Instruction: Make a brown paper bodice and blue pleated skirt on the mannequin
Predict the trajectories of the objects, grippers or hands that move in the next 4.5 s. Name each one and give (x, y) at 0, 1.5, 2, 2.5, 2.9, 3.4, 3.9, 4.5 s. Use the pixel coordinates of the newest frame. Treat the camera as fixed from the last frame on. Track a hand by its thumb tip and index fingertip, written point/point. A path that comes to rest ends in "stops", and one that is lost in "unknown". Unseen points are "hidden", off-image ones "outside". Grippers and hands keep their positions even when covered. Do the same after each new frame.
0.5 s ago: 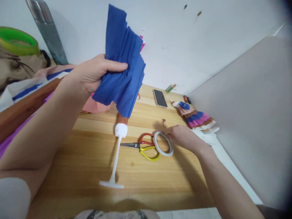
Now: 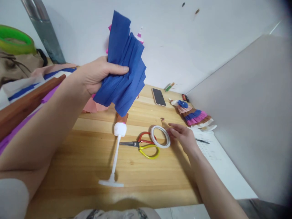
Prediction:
blue pleated crepe paper: (122, 68) (131, 80) (138, 87) (138, 87) (133, 77) (130, 74) (126, 71) (122, 56)
white tape roll: (160, 137) (138, 101) (132, 106) (131, 107) (132, 98) (142, 104) (151, 109) (150, 112)
brown paper scrap: (163, 120) (149, 110) (150, 110) hidden hidden hidden hidden hidden
left hand: (130, 72)/(137, 67) (134, 94)/(133, 89) (136, 96)/(132, 95) (136, 97)/(132, 95) (132, 89)/(129, 82) unknown
right hand: (169, 128)/(167, 125) (149, 101)/(160, 82) (159, 108)/(164, 99) (139, 117)/(135, 104) (162, 120)/(161, 118) (155, 119)/(148, 113) (151, 116)/(151, 117) (153, 113)/(160, 120)

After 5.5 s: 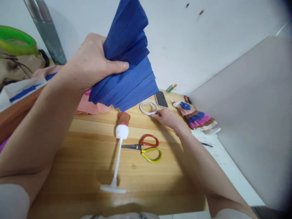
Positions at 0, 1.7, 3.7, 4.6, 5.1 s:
blue pleated crepe paper: (126, 61) (132, 107) (114, 139) (111, 136) (115, 136)
white tape roll: (149, 108) (155, 107) (152, 114) stops
left hand: (130, 67)/(129, 61) (139, 99)/(138, 97) (101, 126)/(97, 124) unknown
right hand: (151, 114)/(157, 119) (152, 116)/(153, 116) (141, 131)/(146, 138) (144, 128)/(145, 134) (144, 127)/(145, 132)

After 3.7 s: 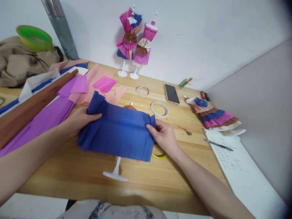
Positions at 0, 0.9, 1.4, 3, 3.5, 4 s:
blue pleated crepe paper: (119, 130) (116, 128) (119, 128) (116, 123) (114, 120) (107, 124)
right hand: (146, 125)/(151, 132) (149, 122)/(150, 128) (150, 121)/(151, 126) (164, 121)/(162, 119) (162, 119)/(159, 117) (154, 127)/(154, 125)

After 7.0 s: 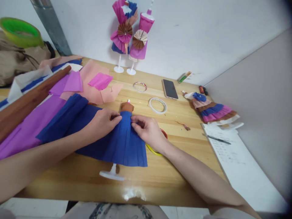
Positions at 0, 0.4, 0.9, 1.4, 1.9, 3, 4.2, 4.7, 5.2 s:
blue pleated crepe paper: (103, 141) (101, 133) (109, 128) (90, 93) (110, 112) (112, 118) (114, 120) (111, 109) (112, 115)
small mannequin with brown bodice: (125, 122) (125, 112) (138, 91) (158, 94) (161, 92) (158, 91) (161, 92) (160, 95) (155, 98)
left hand: (122, 118)/(121, 122) (127, 111)/(125, 110) (139, 99)/(137, 92) (136, 96)/(139, 86) (122, 85)/(131, 90) (123, 91)/(130, 94) (144, 98)/(145, 98) (129, 85)/(128, 87) unknown
right hand: (132, 124)/(128, 122) (135, 115)/(133, 109) (139, 97)/(138, 93) (154, 106)/(150, 95) (159, 107)/(158, 91) (150, 99)/(151, 91) (150, 100)/(151, 90) (152, 104)/(152, 93) (150, 107)/(146, 96)

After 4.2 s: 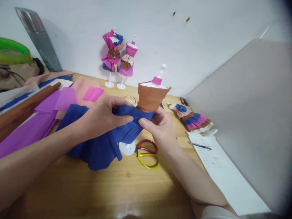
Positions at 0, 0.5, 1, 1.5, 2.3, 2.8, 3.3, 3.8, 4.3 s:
blue pleated crepe paper: (105, 140) (102, 129) (103, 135) (104, 136) (103, 140) (104, 138) (104, 137) (100, 145) (94, 145)
small mannequin with brown bodice: (145, 114) (145, 116) (142, 119) (134, 119) (136, 120) (139, 117) (132, 116) (126, 120) (125, 175)
left hand: (133, 117)/(134, 116) (118, 106)/(118, 106) unknown
right hand: (138, 120)/(139, 109) (140, 123)/(139, 111) (138, 127)/(134, 114) (133, 128)/(131, 112) (132, 129)/(134, 109) (133, 124)/(138, 105) (133, 122)/(131, 105) (125, 121)/(125, 118) (126, 116)/(128, 121)

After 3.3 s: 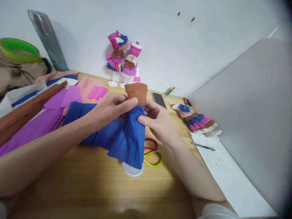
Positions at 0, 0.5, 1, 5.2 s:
blue pleated crepe paper: (109, 133) (104, 141) (99, 141) hidden
small mannequin with brown bodice: (136, 113) (129, 118) (122, 166) (122, 166)
small purple crepe paper piece: (66, 97) (66, 97) (66, 97) (60, 73)
left hand: (138, 100)/(131, 113) (117, 124)/(115, 122) (110, 120)/(106, 116) (47, 74)/(52, 71)
right hand: (137, 118)/(135, 103) (129, 119)/(128, 115) (129, 114)/(131, 119) unknown

